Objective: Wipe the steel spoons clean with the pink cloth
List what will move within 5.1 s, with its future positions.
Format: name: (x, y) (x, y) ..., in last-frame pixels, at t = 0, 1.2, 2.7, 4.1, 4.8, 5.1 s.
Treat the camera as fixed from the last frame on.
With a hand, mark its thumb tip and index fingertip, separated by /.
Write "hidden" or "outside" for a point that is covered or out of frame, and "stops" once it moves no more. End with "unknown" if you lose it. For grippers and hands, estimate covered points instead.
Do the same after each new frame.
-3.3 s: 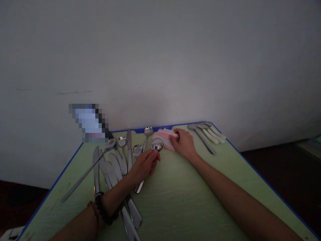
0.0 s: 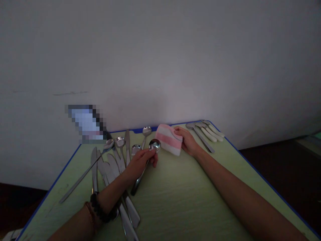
round steel spoon: (146, 164) (159, 154) (154, 145) (160, 149) (161, 150) (158, 148)
pink and white striped cloth: (169, 139) (163, 137) hidden (163, 136) (165, 139) (165, 136)
left hand: (156, 148)/(157, 161) (163, 157)/(163, 166) (156, 149)/(158, 156) (160, 154)/(164, 163) (160, 155)/(164, 163) (158, 151)/(160, 156)
right hand: (174, 132)/(173, 132) (165, 133)/(164, 134) unknown

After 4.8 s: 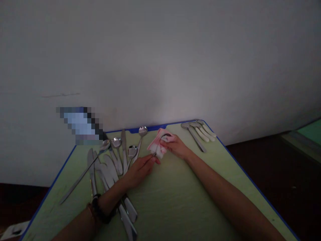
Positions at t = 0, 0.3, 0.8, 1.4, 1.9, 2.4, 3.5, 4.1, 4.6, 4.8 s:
round steel spoon: (155, 153) (153, 151) (153, 149) (152, 148) (155, 152) stops
pink and white striped cloth: (160, 143) (160, 140) (161, 137) (163, 136) (164, 142) (159, 141) (161, 139) (162, 141) stops
left hand: (155, 158)/(159, 165) (153, 154)/(155, 158) (152, 154)/(155, 157) (150, 151)/(153, 156) (152, 156)/(157, 159) stops
right hand: (160, 144)/(160, 144) (160, 142)/(159, 142) (164, 136)/(163, 133) (171, 129)/(168, 133) (161, 139)/(161, 136) (163, 134)/(160, 143) (162, 133)/(161, 140) (159, 137)/(161, 143) stops

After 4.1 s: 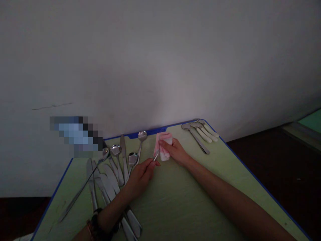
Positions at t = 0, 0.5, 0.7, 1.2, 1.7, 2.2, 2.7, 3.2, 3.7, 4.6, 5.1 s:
round steel spoon: (156, 157) (156, 156) (156, 157) (157, 156) (157, 157) (157, 156) (157, 157) (161, 155) (164, 155) (164, 154) (161, 151)
pink and white striped cloth: (163, 145) (163, 145) (163, 146) (164, 145) (164, 145) (164, 145) (164, 145) (168, 140) (168, 139) (167, 140) (163, 148)
left hand: (155, 162)/(159, 165) (154, 161)/(158, 164) (154, 161)/(158, 164) (155, 162)/(159, 165) (155, 162)/(159, 165) (155, 162)/(159, 165) (155, 162)/(159, 165) (158, 166)/(162, 172) (161, 170)/(161, 178) (160, 173)/(163, 176) (159, 170)/(161, 176)
right hand: (159, 141)/(162, 147) (160, 142)/(162, 147) (162, 141)/(163, 146) (163, 141)/(163, 142) (163, 141)/(163, 144) (161, 140)/(162, 145) (161, 140)/(162, 145) (167, 133)/(166, 137) (169, 130)/(167, 136) (165, 132)/(163, 136) (162, 141)/(159, 147)

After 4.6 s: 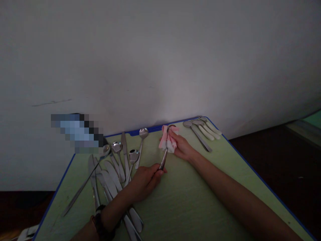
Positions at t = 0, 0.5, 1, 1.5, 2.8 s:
pink and white striped cloth: (169, 138) (165, 145) (167, 136) (167, 139) (166, 142)
left hand: (162, 171)/(165, 173) (161, 167)/(162, 174) (162, 174)/(155, 182) (162, 170)/(157, 179) (160, 162)/(160, 173)
right hand: (167, 129)/(164, 134) (164, 138)/(161, 144) (170, 126)/(168, 134) (165, 132)/(165, 133) (166, 134)/(165, 138)

